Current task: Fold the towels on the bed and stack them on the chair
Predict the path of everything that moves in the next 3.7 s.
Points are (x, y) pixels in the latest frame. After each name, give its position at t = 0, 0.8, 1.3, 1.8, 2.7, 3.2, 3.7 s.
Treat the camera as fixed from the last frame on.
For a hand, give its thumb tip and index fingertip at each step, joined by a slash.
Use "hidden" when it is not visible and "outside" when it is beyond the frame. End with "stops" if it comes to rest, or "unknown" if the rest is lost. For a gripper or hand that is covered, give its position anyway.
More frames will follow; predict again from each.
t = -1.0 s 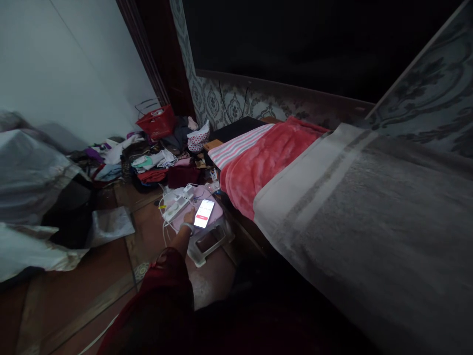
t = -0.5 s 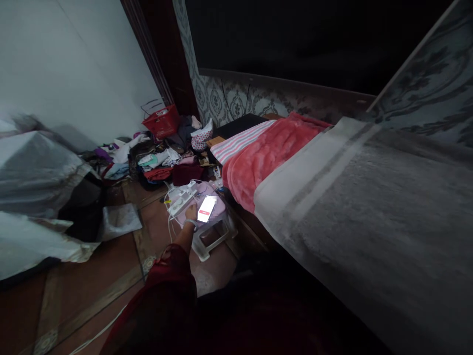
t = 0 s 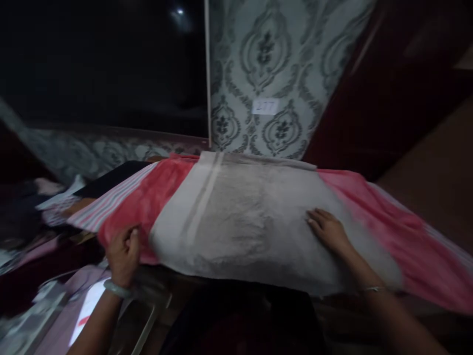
grey towel with light stripes: (259, 215) (259, 215) (259, 213) (263, 215) (263, 188) stops
left hand: (154, 225)/(150, 218) (192, 206)/(181, 201) (180, 203)/(166, 202) (180, 200)/(168, 197) (219, 164)/(219, 163) (249, 172)/(250, 168) (227, 164)/(220, 162)
right hand: (308, 221)/(306, 214) (368, 236)/(370, 227) (371, 235)/(372, 223) (373, 234)/(369, 227) (319, 182)/(320, 179) (264, 175)/(259, 170) (309, 177)/(310, 176)

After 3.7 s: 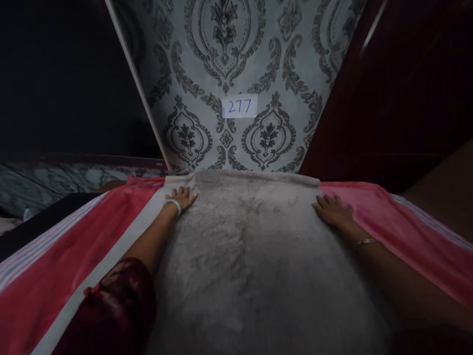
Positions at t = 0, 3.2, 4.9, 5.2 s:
grey towel with light stripes: (244, 251) (246, 275) (239, 245) (239, 245)
left hand: (198, 192)/(191, 187) outside (187, 213)/(183, 201) (238, 208)/(241, 200)
right hand: (311, 202)/(312, 197) outside (334, 226)/(337, 218) (241, 217)/(236, 204)

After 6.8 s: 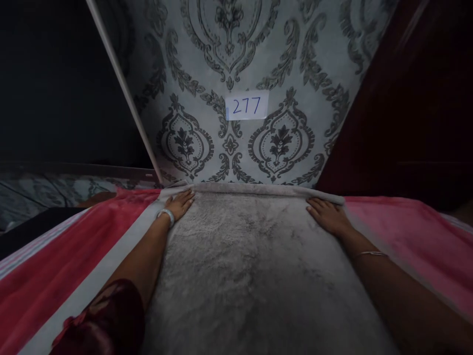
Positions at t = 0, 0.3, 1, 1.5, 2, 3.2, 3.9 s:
grey towel with light stripes: (251, 266) (251, 266) (251, 266) (251, 266) (238, 282) (252, 293) (252, 293)
left hand: (191, 201)/(194, 194) (188, 210)/(184, 201) outside outside unknown
right hand: (309, 207)/(307, 201) (305, 230)/(309, 217) outside unknown

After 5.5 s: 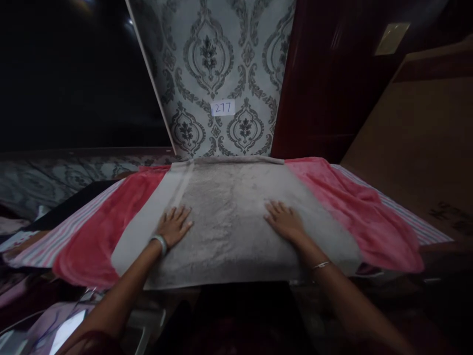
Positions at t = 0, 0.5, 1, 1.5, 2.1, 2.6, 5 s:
left hand: (190, 221)/(189, 208) (147, 237)/(145, 226) (188, 214)/(186, 204) (195, 187)/(193, 181) (193, 179)/(191, 174) (168, 198)/(164, 194) unknown
right hand: (266, 215)/(266, 205) (327, 231)/(326, 221) unknown

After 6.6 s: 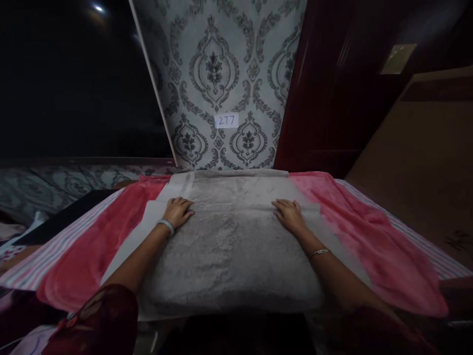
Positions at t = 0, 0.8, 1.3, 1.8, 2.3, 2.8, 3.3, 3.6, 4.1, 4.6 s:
grey towel with light stripes: (231, 237) (235, 237) (235, 237) (230, 234) (229, 235) (231, 236) (231, 237) (230, 238) (231, 245) (230, 248)
left hand: (192, 212)/(194, 204) (188, 213)/(190, 208) (187, 212)/(189, 209) (186, 210)/(188, 210) (183, 210)/(185, 208) (176, 208)/(179, 208) (169, 208)/(172, 208) (171, 209)/(172, 208) (165, 218)/(168, 219) (149, 238)/(161, 232)
right hand: (276, 211)/(271, 203) (283, 210)/(278, 205) (275, 211)/(271, 209) (275, 210)/(272, 209) (279, 208)/(275, 206) (285, 206)/(280, 204) (288, 206)/(284, 203) (287, 209)/(284, 204) (297, 219)/(291, 215) (312, 234)/(302, 225)

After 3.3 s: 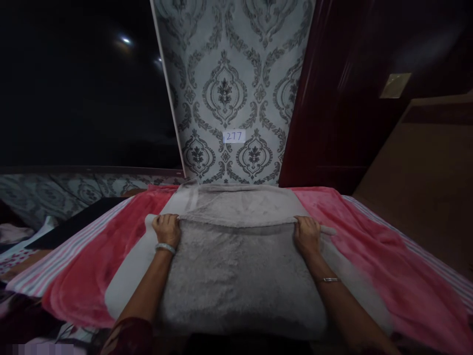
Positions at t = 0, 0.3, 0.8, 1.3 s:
grey towel with light stripes: (236, 251) (236, 253) (237, 260) (236, 262)
left hand: (177, 218)/(180, 218) (179, 219)/(179, 218) (173, 228)/(175, 229) (157, 247)/(168, 241)
right hand: (296, 222)/(291, 219) (294, 225)/(291, 220) (306, 235)/(298, 231) (322, 253)/(311, 242)

